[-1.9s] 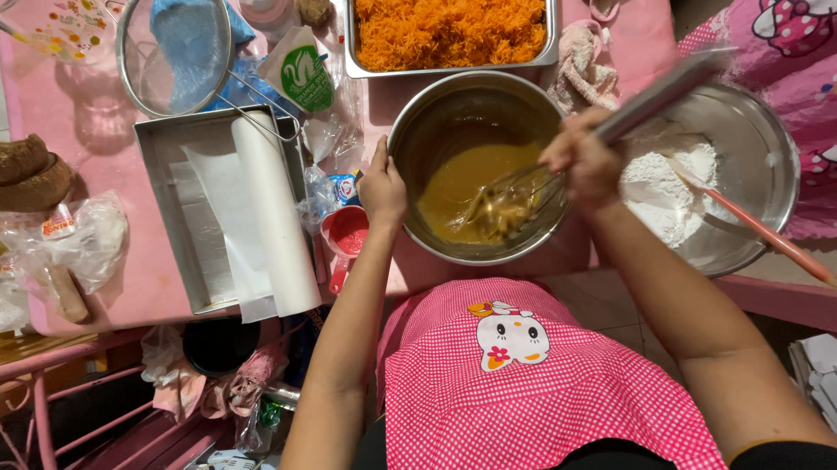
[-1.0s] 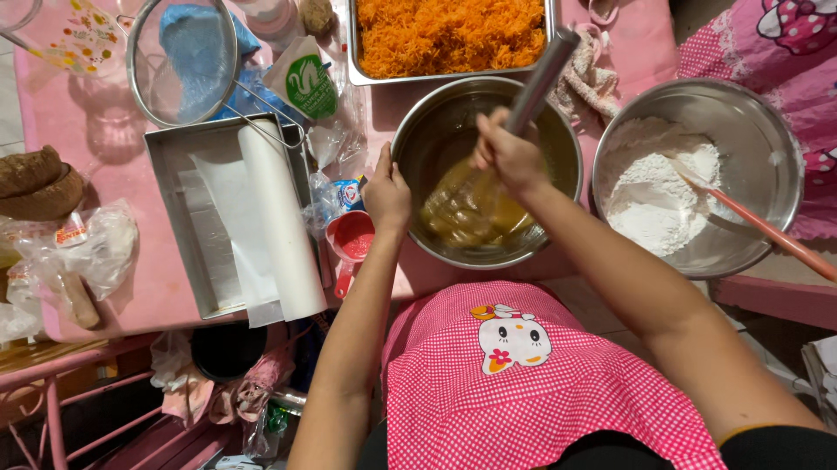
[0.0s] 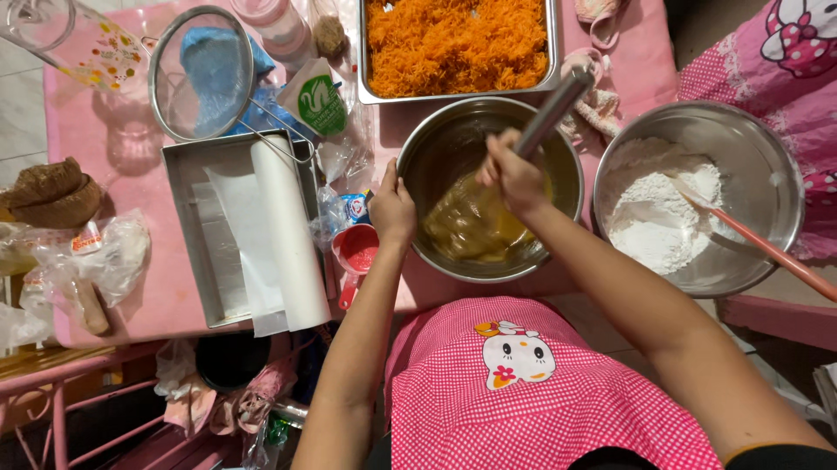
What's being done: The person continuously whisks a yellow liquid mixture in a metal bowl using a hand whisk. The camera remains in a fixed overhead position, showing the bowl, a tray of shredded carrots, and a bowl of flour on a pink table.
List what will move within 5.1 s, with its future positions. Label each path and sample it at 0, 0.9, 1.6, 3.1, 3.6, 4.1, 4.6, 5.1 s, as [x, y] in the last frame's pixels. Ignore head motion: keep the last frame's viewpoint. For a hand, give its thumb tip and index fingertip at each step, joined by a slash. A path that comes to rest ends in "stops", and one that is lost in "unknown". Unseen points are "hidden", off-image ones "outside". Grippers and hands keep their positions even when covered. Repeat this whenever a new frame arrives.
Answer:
large metal whisk: [513, 159] [567, 134] [596, 136] [525, 119] [609, 114] [517, 132] [595, 122] [582, 158]
left hand: [400, 180]/[396, 159] [404, 184]/[397, 161] [406, 194]/[398, 152] [403, 200]/[396, 152] [407, 195]/[399, 154] [405, 192]/[400, 152] [402, 201]/[396, 153] [401, 201]/[395, 153]
right hand: [489, 136]/[495, 159] [568, 105]/[560, 125] [586, 110]/[588, 124] [518, 89]/[512, 107] [597, 86]/[598, 115] [499, 107]/[500, 130] [590, 92]/[581, 113] [560, 137]/[568, 156]

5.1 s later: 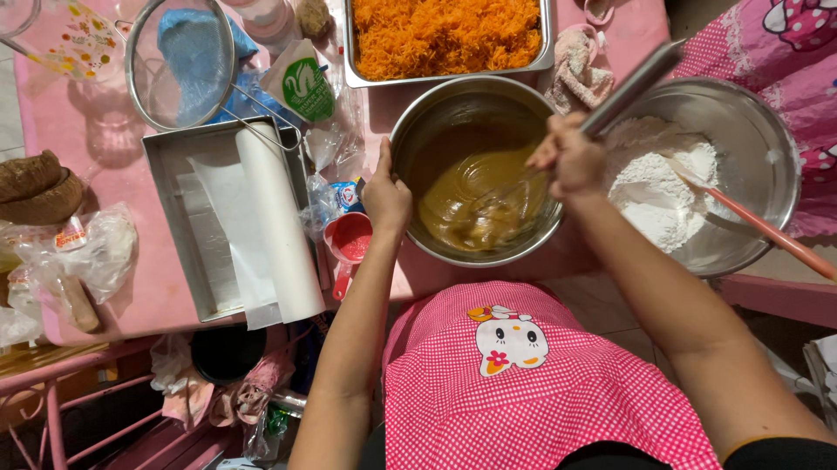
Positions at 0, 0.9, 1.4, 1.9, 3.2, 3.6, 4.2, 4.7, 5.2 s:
large metal whisk: [575, 138] [561, 104] [533, 154] [548, 78] [541, 107] [558, 164] [537, 149] [637, 121] [517, 96]
right hand: [553, 116]/[562, 136] [558, 73]/[553, 84] [496, 156]/[507, 174] [540, 47]/[541, 62] [529, 80]/[522, 95] [533, 145]/[539, 163] [526, 121]/[523, 140] [628, 89]/[635, 105] [510, 67]/[509, 73]

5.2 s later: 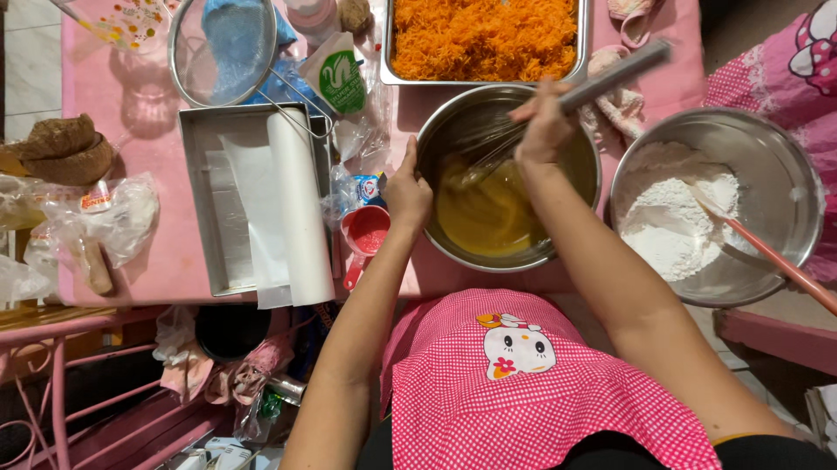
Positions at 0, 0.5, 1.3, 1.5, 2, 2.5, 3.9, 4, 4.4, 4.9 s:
large metal whisk: [552, 108] [612, 144] [576, 170] [635, 154] [664, 130] [544, 152] [681, 136] [676, 131] [556, 87] [577, 141]
right hand: [549, 79]/[546, 85] [588, 125]/[594, 145] [553, 164]/[561, 177] [614, 138]/[623, 158] [645, 100]/[653, 128] [516, 136]/[523, 156] [682, 99]/[682, 123] [683, 94]/[684, 118] [546, 57]/[544, 71] [538, 131]/[545, 141]

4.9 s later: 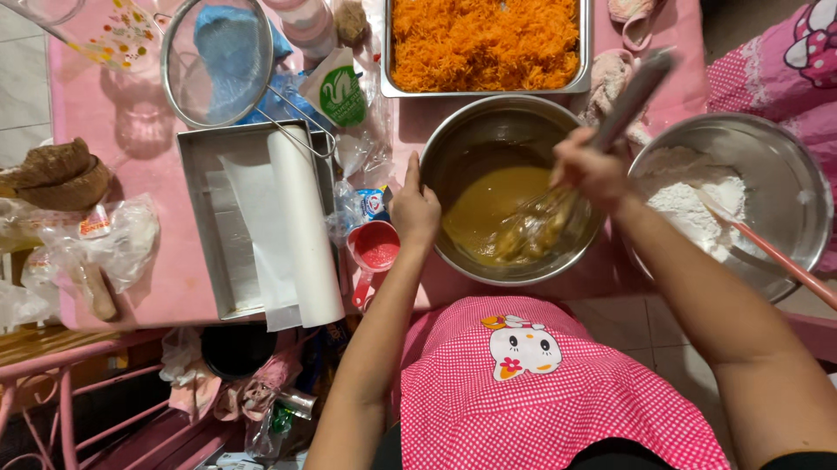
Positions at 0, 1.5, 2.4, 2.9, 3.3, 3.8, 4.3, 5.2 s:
large metal whisk: [588, 157] [558, 169] [613, 187] [693, 158] [716, 153] [566, 176] [642, 122] [645, 129]
right hand: [547, 147]/[556, 157] [540, 147]/[544, 166] [594, 165]/[596, 179] [680, 126]/[678, 148] [719, 117]/[712, 140] [547, 156]/[547, 175] [640, 88]/[639, 106] [634, 97]/[632, 123]

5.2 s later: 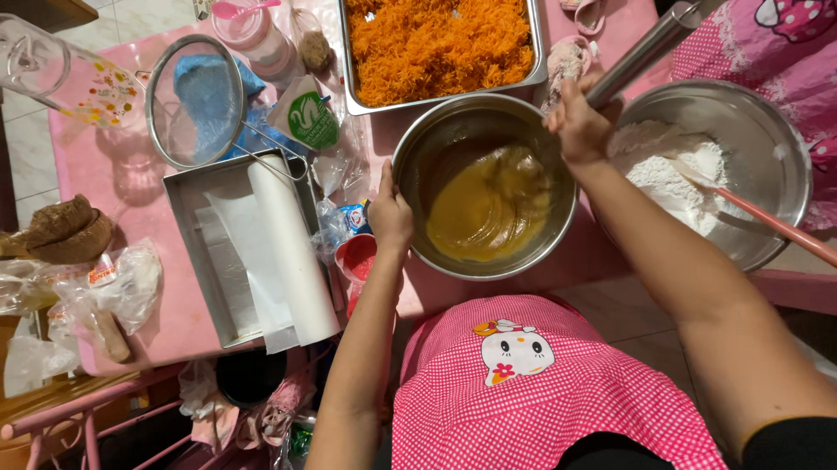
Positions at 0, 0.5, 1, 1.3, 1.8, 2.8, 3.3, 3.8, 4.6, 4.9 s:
large metal whisk: [586, 107] [491, 139] [634, 114] [643, 112] [547, 78] [554, 86] [502, 171] [642, 117] [508, 124] [561, 147]
right hand: [571, 79]/[572, 103] [460, 117]/[466, 139] [610, 89]/[612, 111] [622, 76]/[626, 104] [543, 38]/[538, 54] [548, 47]/[544, 69] [469, 161]/[484, 175] [635, 77]/[636, 103] [484, 102]/[489, 124] [533, 130]/[542, 147]

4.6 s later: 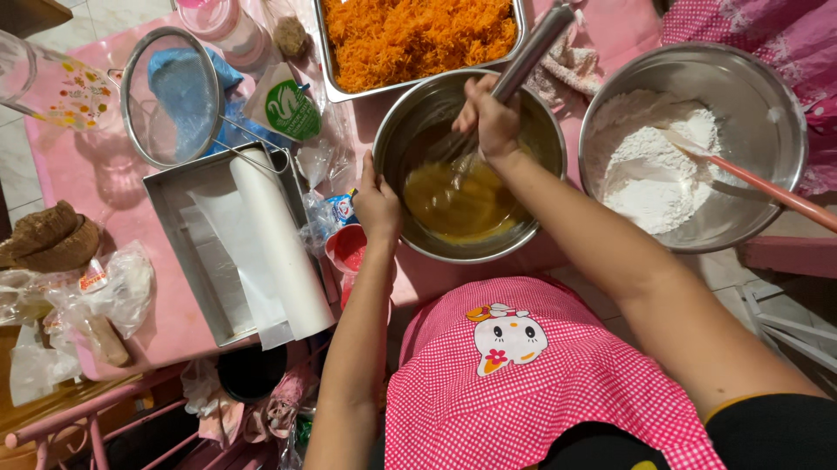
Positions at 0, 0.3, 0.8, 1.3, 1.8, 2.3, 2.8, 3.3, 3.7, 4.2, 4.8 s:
large metal whisk: [494, 102] [550, 123] [504, 109] [571, 132] [632, 99] [520, 108] [568, 98] [503, 133] [616, 102] [514, 136] [567, 132]
right hand: [468, 81]/[475, 104] [520, 107]/[531, 125] [490, 78]/[489, 101] [542, 110]/[550, 132] [605, 69]/[609, 95] [514, 76]/[511, 98] [545, 78]/[554, 99] [478, 112]/[484, 134] [600, 70]/[613, 92] [494, 114]/[494, 129] [536, 117]/[546, 140]

